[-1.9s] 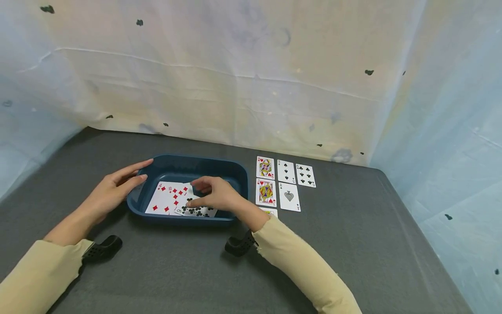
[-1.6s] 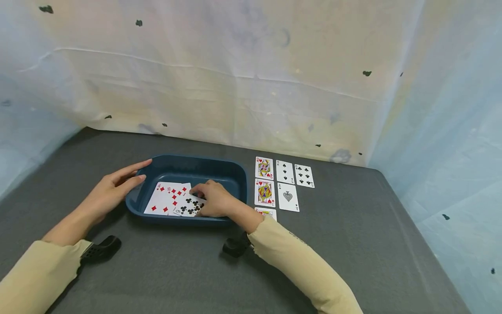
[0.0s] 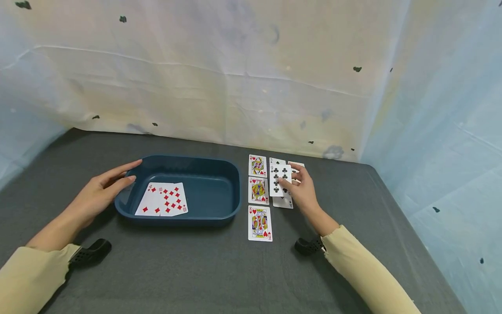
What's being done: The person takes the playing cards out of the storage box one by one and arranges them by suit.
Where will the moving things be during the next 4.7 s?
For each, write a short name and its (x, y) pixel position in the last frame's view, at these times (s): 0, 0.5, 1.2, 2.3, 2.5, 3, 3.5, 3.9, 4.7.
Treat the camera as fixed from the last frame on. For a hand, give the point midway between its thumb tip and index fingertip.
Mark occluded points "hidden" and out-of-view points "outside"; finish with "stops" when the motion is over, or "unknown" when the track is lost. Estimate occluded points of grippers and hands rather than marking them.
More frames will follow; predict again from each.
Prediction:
ten of clubs playing card: (281, 181) (299, 193) (303, 198) stops
ten of diamonds playing card: (174, 199) (174, 199) (174, 199) (174, 199) (174, 199) (174, 199) (172, 200) (176, 199) (219, 159)
right hand: (280, 172) (299, 184) (304, 189) (222, 158) (205, 162) (171, 182) (171, 198) (176, 198) (222, 153)

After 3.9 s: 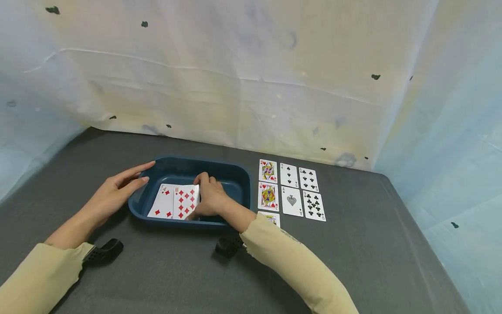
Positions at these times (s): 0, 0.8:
ten of diamonds playing card: (186, 201) (230, 164)
right hand: (186, 200) (233, 158)

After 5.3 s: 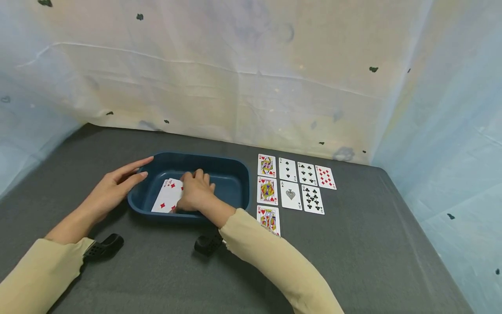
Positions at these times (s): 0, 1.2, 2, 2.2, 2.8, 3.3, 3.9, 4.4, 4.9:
four of diamonds playing card: (168, 197) (276, 165) (335, 195) (336, 201) (334, 204) stops
right hand: (171, 195) (281, 163) (336, 191) (337, 197) (334, 201) (289, 161) (185, 167) (174, 189) (175, 188)

